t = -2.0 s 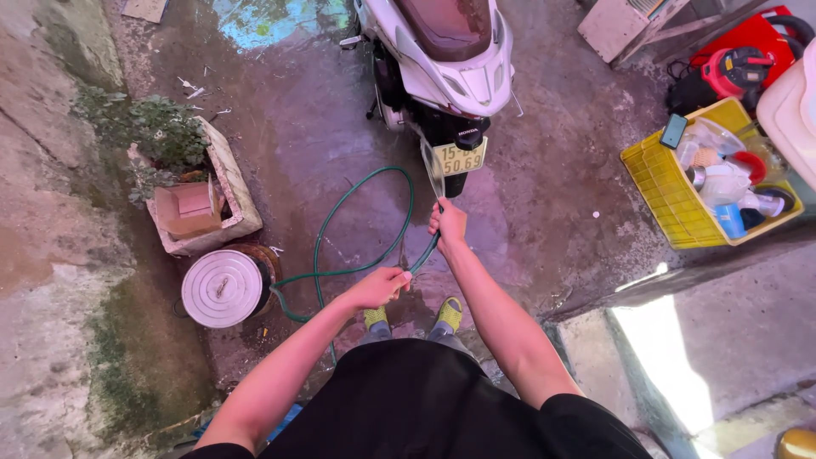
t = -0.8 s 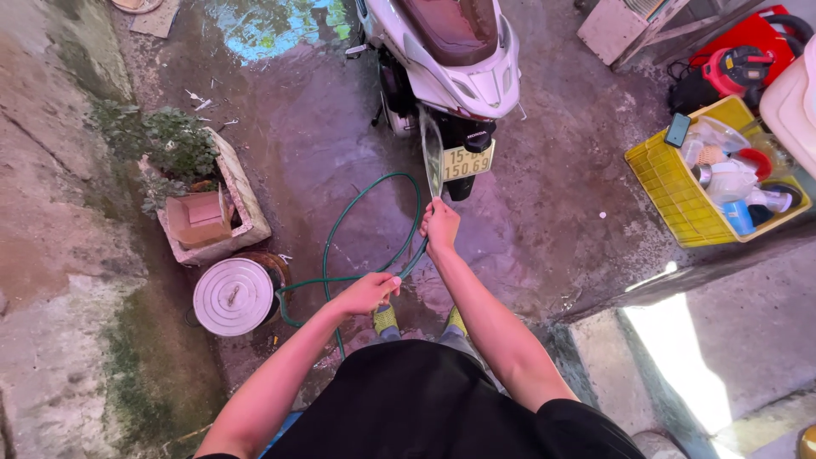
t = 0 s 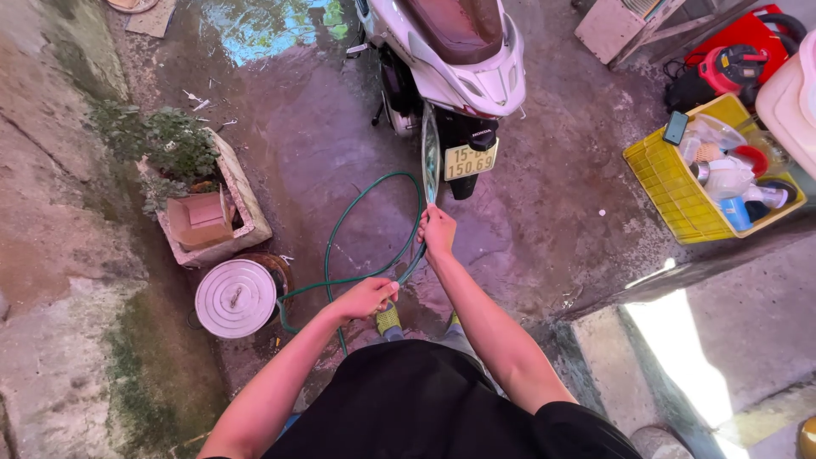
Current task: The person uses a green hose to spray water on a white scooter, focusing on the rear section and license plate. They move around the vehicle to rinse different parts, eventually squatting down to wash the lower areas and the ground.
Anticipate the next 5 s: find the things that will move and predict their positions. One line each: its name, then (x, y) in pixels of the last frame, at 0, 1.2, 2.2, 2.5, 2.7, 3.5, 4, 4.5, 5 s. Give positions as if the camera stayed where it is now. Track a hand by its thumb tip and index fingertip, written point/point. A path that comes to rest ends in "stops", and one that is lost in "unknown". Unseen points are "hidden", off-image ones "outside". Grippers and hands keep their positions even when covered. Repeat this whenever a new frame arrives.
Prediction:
green garden hose: (412, 265) (406, 254) (542, 219) (587, 208) (594, 197) (637, 105) (694, 84) (732, 39) (733, 33)
left hand: (394, 286)/(394, 301) (388, 278)/(390, 293) (531, 242)/(528, 262) (567, 241)/(567, 256) (581, 229)/(576, 250) (617, 151)/(618, 167) (697, 124)/(699, 142) (729, 83)/(728, 103) (714, 86)/(715, 104)
right hand: (429, 206)/(421, 217) (417, 184)/(408, 196) (544, 143)/(531, 153) (593, 113)/(574, 131) (588, 88)/(568, 102) (620, 14)/(615, 34) outside/(661, 10) outside outside

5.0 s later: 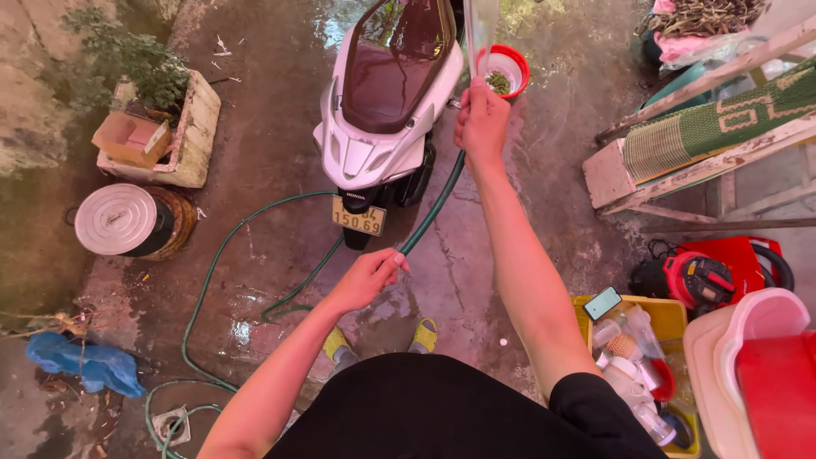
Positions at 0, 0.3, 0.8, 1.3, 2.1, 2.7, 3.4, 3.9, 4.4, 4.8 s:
green garden hose: (432, 214) (427, 205) (417, 236) (390, 228) (340, 249) (346, 245) (240, 289) (299, 276) (350, 324) (367, 341)
left hand: (400, 255)/(404, 274) (394, 249)/(399, 269) (380, 278)/(379, 299) (354, 270)/(360, 288) (298, 286)/(301, 304) (301, 276)/(300, 295) (188, 307)/(173, 321) (254, 304)/(245, 320) (310, 354)/(297, 371) (328, 371)/(323, 383)
right hand: (479, 78)/(466, 108) (474, 63)/(461, 96) (450, 133)/(437, 153) (436, 117)/(421, 138) (387, 148)/(372, 166) (392, 168)/(383, 178) (300, 213)/(287, 225) (353, 192)/(340, 204) (384, 250)/(375, 262) (392, 270)/(386, 282)

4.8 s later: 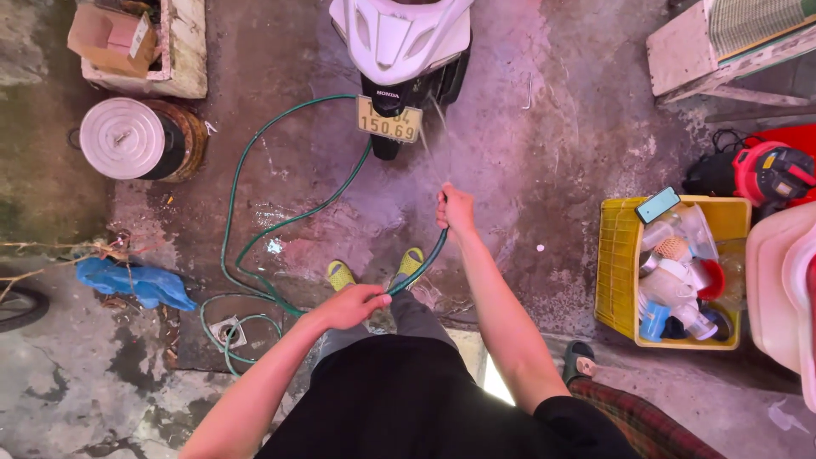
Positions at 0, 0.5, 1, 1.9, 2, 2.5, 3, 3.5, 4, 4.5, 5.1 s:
green garden hose: (425, 265) (422, 269) (411, 266) (500, 239) (504, 237) (469, 233) (440, 227) (438, 233) (440, 208) (455, 223) (468, 239)
left hand: (389, 299)/(384, 310) (385, 302)/(381, 315) (371, 293)/(365, 303) (477, 273)/(473, 287) (483, 271)/(478, 287) (441, 256)/(432, 265) (413, 242)/(417, 238) (410, 246)/(415, 242) (421, 225)/(412, 229) (439, 239)/(435, 239) (460, 253)/(449, 262)
right hand: (444, 185)/(439, 199) (450, 187)/(443, 198) (448, 194)/(444, 203) (502, 164)/(499, 173) (504, 165)/(501, 174) (486, 166)/(481, 176) (468, 172)/(463, 181) (463, 180)/(458, 188) (462, 156)/(456, 165) (472, 176)/(466, 183) (475, 193)/(468, 199)

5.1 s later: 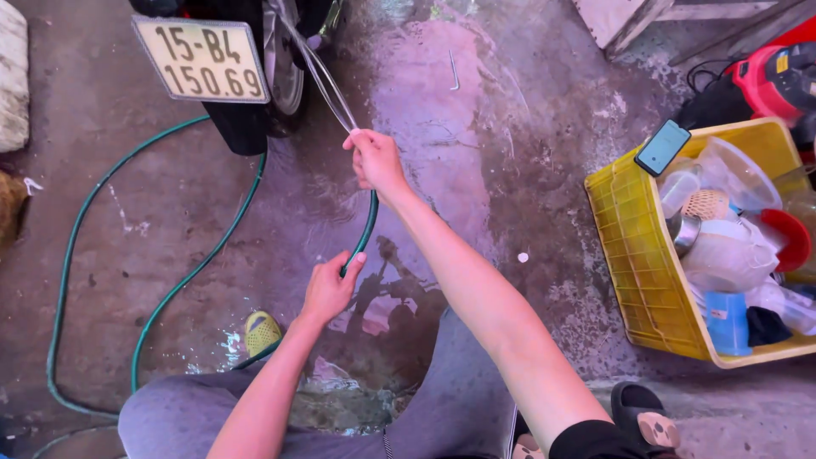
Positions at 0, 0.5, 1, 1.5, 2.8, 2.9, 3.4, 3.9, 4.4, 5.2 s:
green garden hose: (369, 227) (365, 219) (349, 216) (358, 205) (369, 280) (366, 280) (358, 272) (351, 222) (352, 230) (347, 242)
left hand: (363, 258)/(350, 280) (353, 252)/(360, 268) (341, 257)/(334, 276) (348, 247)/(341, 268) (362, 315)/(357, 335) (359, 315)/(355, 334) (353, 307)/(348, 325) (344, 271)/(345, 287) (343, 289)/(342, 312) (344, 301)/(330, 325)
right hand: (354, 133)/(346, 148) (349, 124)/(344, 140) (338, 110)/(331, 127) (354, 90)/(353, 116) (346, 198)/(345, 217) (342, 198)/(340, 217) (341, 189)/(339, 206) (358, 95)/(353, 119) (356, 93)/(351, 118) (326, 111)/(328, 137)

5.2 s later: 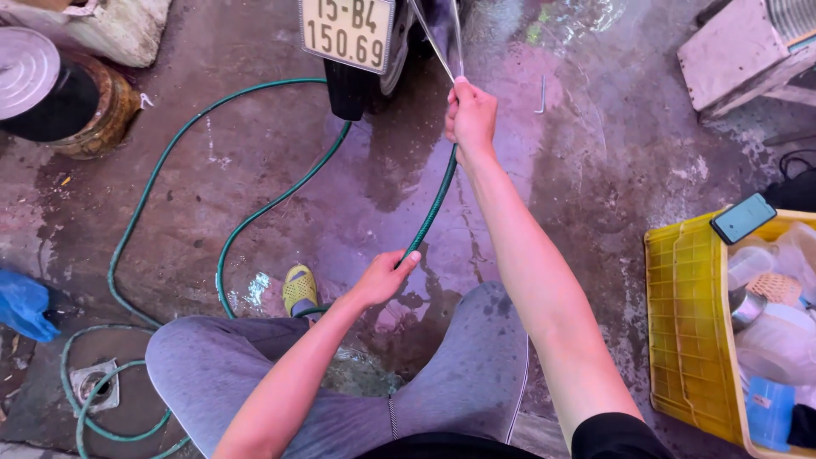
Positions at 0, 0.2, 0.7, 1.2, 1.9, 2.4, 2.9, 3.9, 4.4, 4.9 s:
green garden hose: (439, 200) (423, 200) (392, 183) (461, 177) (435, 197) (463, 212) (457, 214) (438, 240) (437, 243) (454, 223)
left hand: (418, 254)/(397, 272) (407, 251)/(388, 274) (381, 233)/(378, 266) (423, 238)/(430, 256) (381, 254)/(387, 262) (407, 264)/(408, 274) (402, 270)/(400, 282) (384, 296)/(382, 308) (385, 299)/(379, 311) (400, 279)/(397, 291)
right hand: (459, 78)/(454, 101) (437, 71)/(433, 95) (379, 51)/(382, 70) (516, 49)/(504, 68) (477, 58)/(468, 82) (521, 88)/(509, 99) (495, 96)/(488, 107) (470, 135)/(464, 146) (468, 143)/(463, 152) (496, 106)/(491, 115)

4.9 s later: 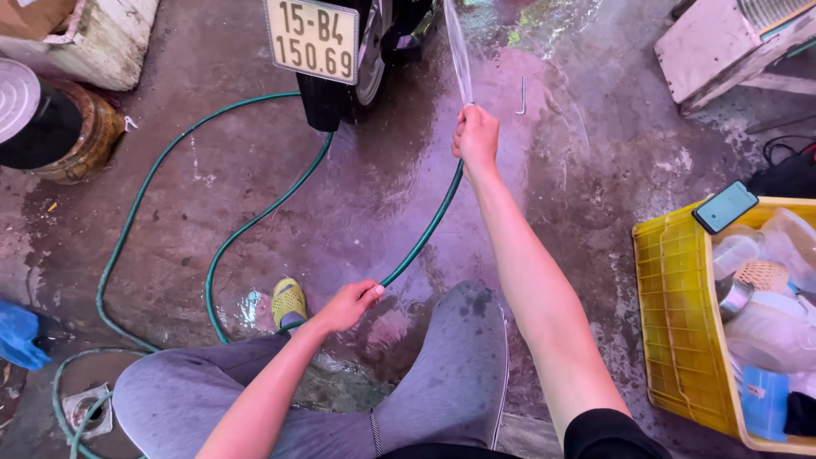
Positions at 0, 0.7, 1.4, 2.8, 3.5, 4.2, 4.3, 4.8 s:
green garden hose: (430, 229) (435, 237) (430, 235) (401, 154) (381, 167) (366, 167) (382, 165) (402, 157)
left hand: (381, 289)/(378, 301) (388, 296)/(383, 308) (380, 294)/(377, 309) (348, 243)/(333, 255) (338, 256)/(326, 268) (335, 256)/(323, 272) (341, 252)/(328, 269) (345, 232)/(324, 244)

